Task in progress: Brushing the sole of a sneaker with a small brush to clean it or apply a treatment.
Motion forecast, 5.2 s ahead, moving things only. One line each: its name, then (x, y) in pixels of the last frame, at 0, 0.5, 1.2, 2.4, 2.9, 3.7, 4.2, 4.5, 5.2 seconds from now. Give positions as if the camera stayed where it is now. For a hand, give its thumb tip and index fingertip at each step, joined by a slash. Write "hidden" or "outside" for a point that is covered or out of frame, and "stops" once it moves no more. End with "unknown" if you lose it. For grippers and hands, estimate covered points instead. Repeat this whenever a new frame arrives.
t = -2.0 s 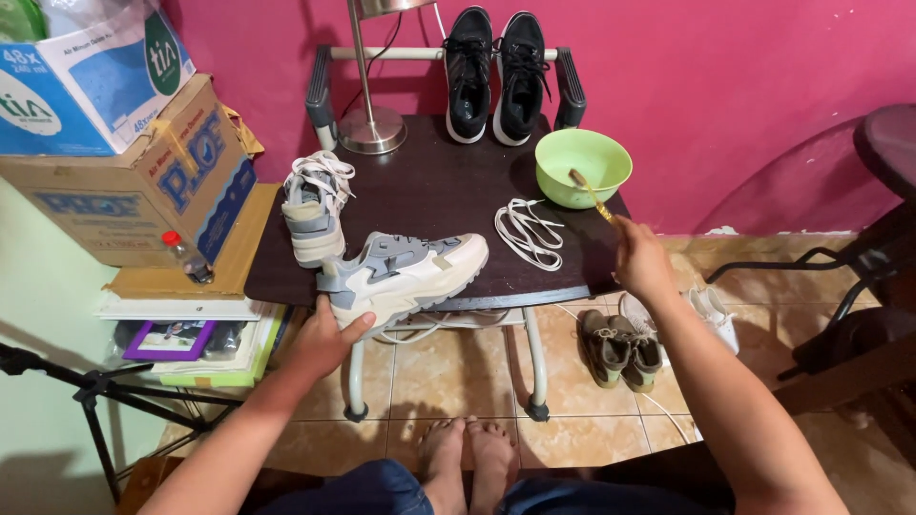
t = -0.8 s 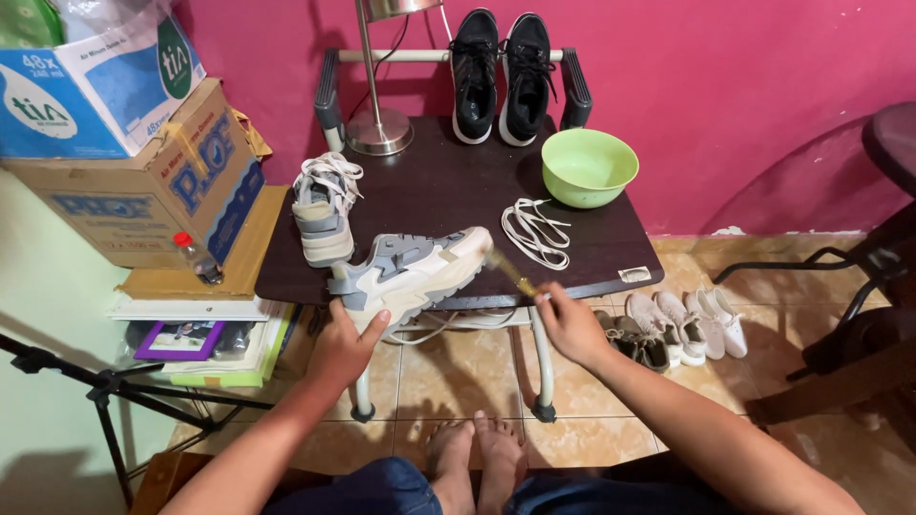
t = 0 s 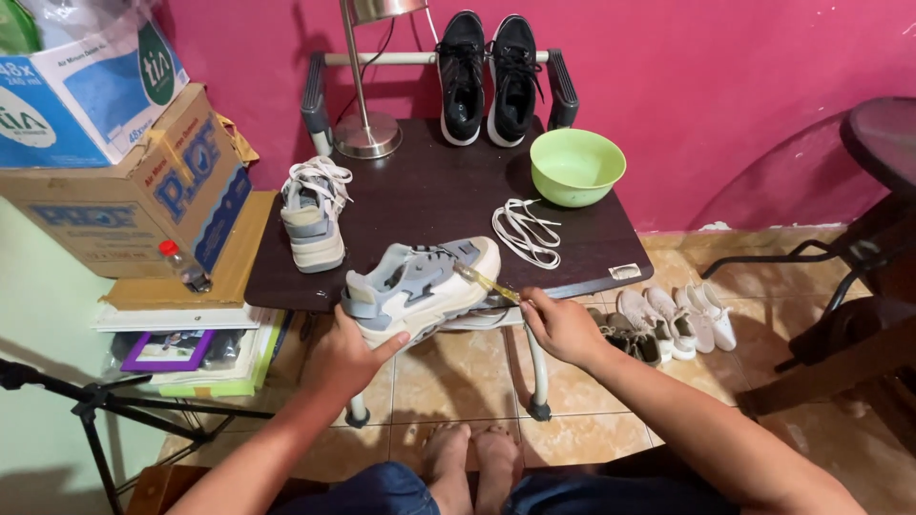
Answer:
unlaced grey and white sneaker: (421, 289) (414, 280) (412, 278) (411, 275) (421, 280) (423, 275) (414, 266) (411, 265) (407, 263)
yellow toothbrush: (492, 286) (514, 276) (483, 299) (478, 298) (475, 291) (521, 274) (503, 271) (490, 287) (484, 275)
left hand: (408, 338)/(341, 308) (401, 335)/(343, 310) (400, 328)/(345, 321) (401, 325)/(347, 323) (409, 333)/(353, 320) (405, 325)/(353, 297) (394, 306)/(343, 294) (391, 302)/(341, 292) (389, 297)/(339, 290)
right hand: (531, 299)/(527, 290) (541, 301)/(537, 292) (523, 315)/(518, 305) (517, 321)/(510, 307) (514, 317)/(511, 305) (542, 305)/(543, 298) (517, 310)/(515, 303) (523, 310)/(524, 302) (502, 313)/(500, 305)

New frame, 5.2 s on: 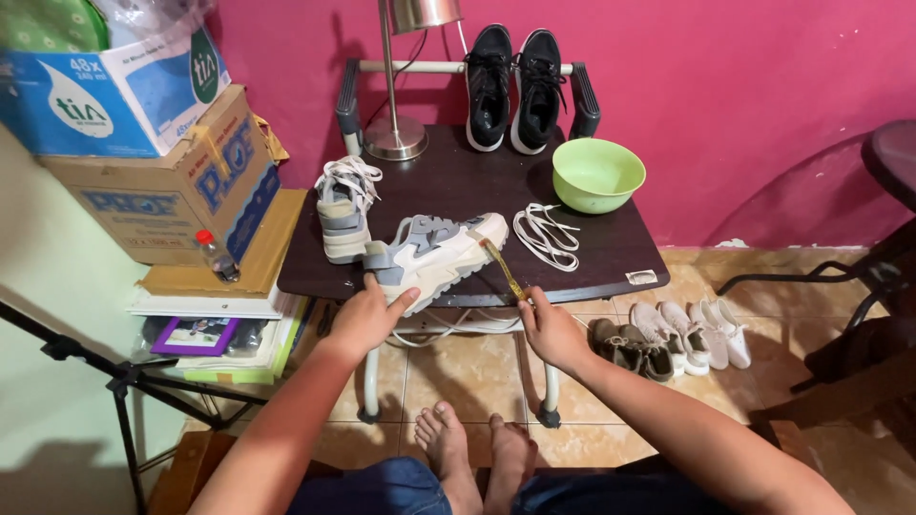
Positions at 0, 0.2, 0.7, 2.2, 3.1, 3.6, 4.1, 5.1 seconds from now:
unlaced grey and white sneaker: (432, 257) (432, 256) (428, 252) (447, 267) (450, 268) (445, 262) (436, 253) (431, 254)
yellow toothbrush: (505, 272) (492, 288) (469, 284) (507, 262) (471, 290) (466, 291) (451, 290) (513, 267)
left hand: (415, 287)/(367, 280) (414, 285)/(367, 279) (412, 283)/(365, 279) (425, 309)/(376, 280) (425, 310)/(378, 274) (425, 301)/(376, 277) (423, 288)/(374, 279) (416, 283)/(371, 282)
right hand: (521, 309)/(519, 301) (518, 319)/(516, 312) (486, 317)/(493, 317) (505, 313)/(516, 297) (457, 344)/(464, 345) (461, 326)/(471, 329) (460, 321)/(466, 333) (513, 291)/(512, 301)

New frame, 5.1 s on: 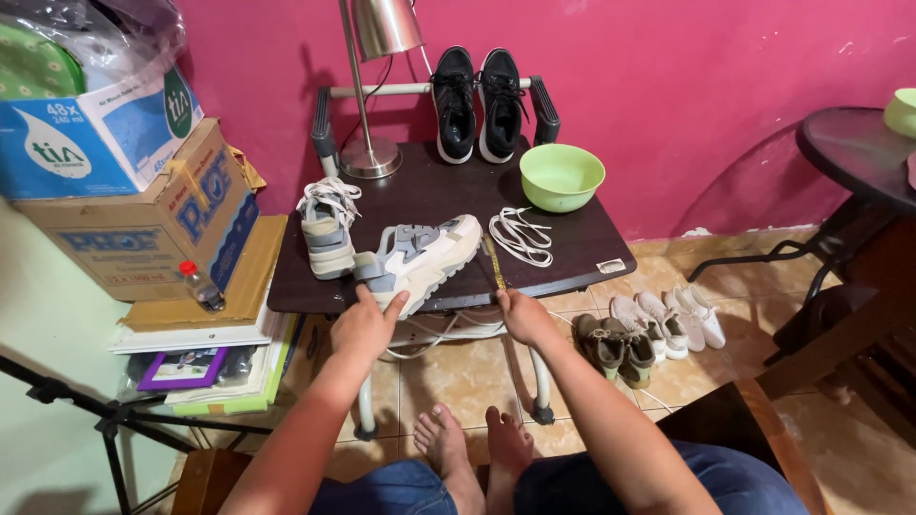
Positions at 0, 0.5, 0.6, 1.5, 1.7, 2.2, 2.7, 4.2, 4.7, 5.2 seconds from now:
unlaced grey and white sneaker: (418, 262) (417, 260) (419, 261) (420, 264) (428, 268) (438, 272) (440, 274) (434, 267) stops
yellow toothbrush: (495, 267) (469, 266) (471, 266) (445, 290) (478, 270) (460, 287) (470, 292) (459, 291) (481, 292) (446, 300)
left hand: (407, 289)/(364, 293) (405, 289)/(363, 293) (408, 290)/(364, 294) (410, 295)/(363, 294) (417, 306)/(368, 296) (423, 320)/(375, 293) (423, 319)/(377, 287) (419, 305)/(371, 286) stops
right hand: (497, 289)/(497, 299) (472, 300)/(479, 313) (473, 302)/(478, 316) (458, 312)/(466, 325) (476, 300)/(481, 312) (460, 321)/(469, 334) (468, 333)/(473, 343) (448, 326)/(448, 346) (481, 317)/(479, 321) (458, 310)/(453, 307)

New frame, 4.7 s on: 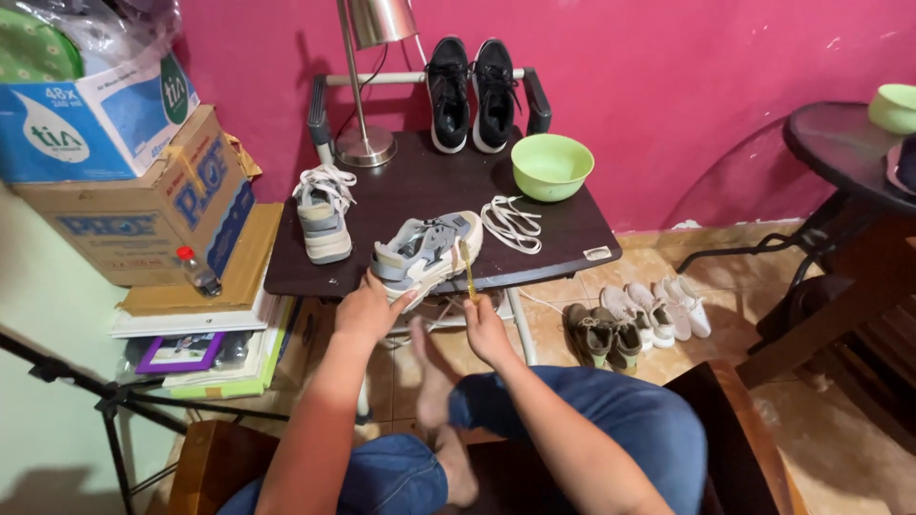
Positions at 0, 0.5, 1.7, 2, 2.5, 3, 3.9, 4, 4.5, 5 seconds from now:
unlaced grey and white sneaker: (425, 255) (422, 252) (432, 250) (431, 249) (421, 245) (409, 235) (411, 238) stops
yellow toothbrush: (469, 275) (436, 282) (467, 282) (461, 295) (474, 297) (441, 251) (447, 247) (425, 261) (412, 261) (410, 251)
left hand: (412, 287)/(366, 267) (412, 280)/(365, 270) (420, 286)/(372, 270) (424, 293)/(374, 269) (421, 291)/(374, 275) (406, 267)/(365, 273) (404, 282)/(360, 274) stops
right hand: (469, 298)/(468, 302) (447, 291)/(443, 289) (469, 305)/(462, 308) (473, 313)/(464, 313) (487, 321)/(483, 301) (462, 283)/(449, 259) (459, 283)/(447, 258) (454, 289)/(439, 262) (440, 288)/(429, 260) (437, 272)/(425, 252)

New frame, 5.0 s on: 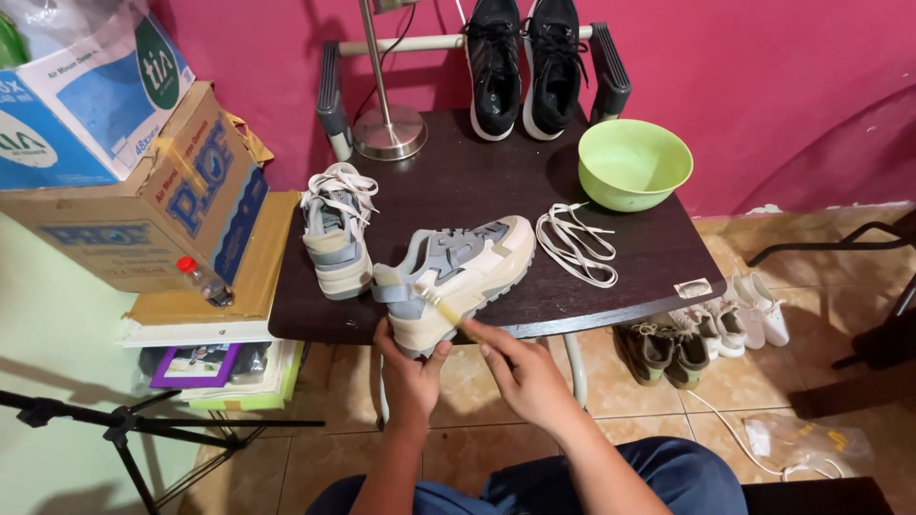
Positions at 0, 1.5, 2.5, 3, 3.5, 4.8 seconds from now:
unlaced grey and white sneaker: (454, 278) (456, 281) (459, 280) (462, 283) (475, 287) (476, 285)
yellow toothbrush: (449, 316) (483, 312) (455, 308) (468, 313) (497, 335) (555, 349)
left hand: (446, 343)/(388, 319) (451, 346)/(390, 318) (456, 348)/(393, 316) (459, 351)/(395, 317) (465, 352)/(412, 311) unknown
right hand: (486, 348)/(471, 317) (496, 358)/(491, 328) (483, 340)/(471, 312) (494, 346)/(483, 316) (515, 371)/(509, 342) (561, 384)/(560, 363)

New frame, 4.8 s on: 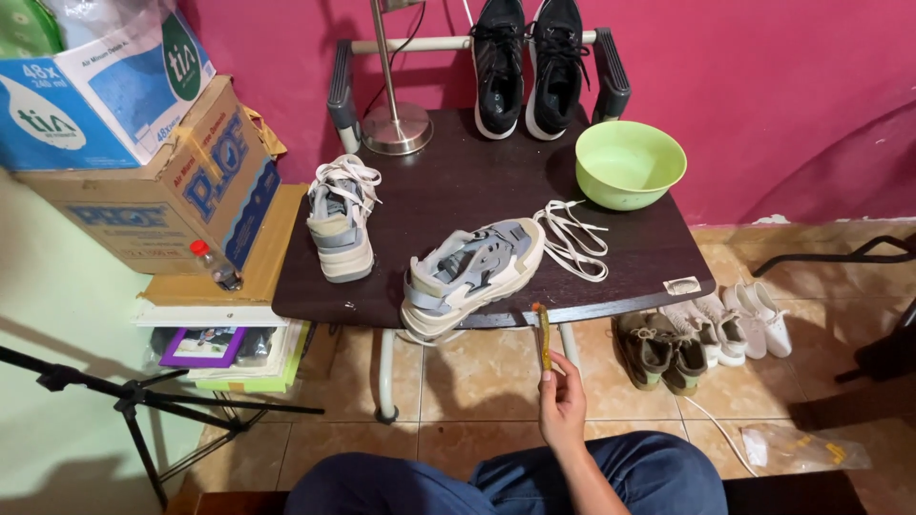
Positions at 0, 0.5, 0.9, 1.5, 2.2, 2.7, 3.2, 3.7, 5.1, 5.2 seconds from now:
unlaced grey and white sneaker: (472, 276) (472, 276) (472, 276) (472, 276) (452, 278) (439, 276) stops
yellow toothbrush: (544, 339) (540, 341) (536, 343) (520, 327) (513, 309) (454, 328) (490, 309) (508, 290) (449, 336) (472, 301)
right hand: (547, 373)/(548, 353) (543, 376)/(544, 356) (541, 376)/(541, 356) (522, 363)/(529, 339) (516, 349)/(518, 329) (480, 361)/(472, 342) (520, 348)/(507, 325) (535, 330)/(524, 304) (491, 364)/(472, 348) (505, 337)/(494, 317)

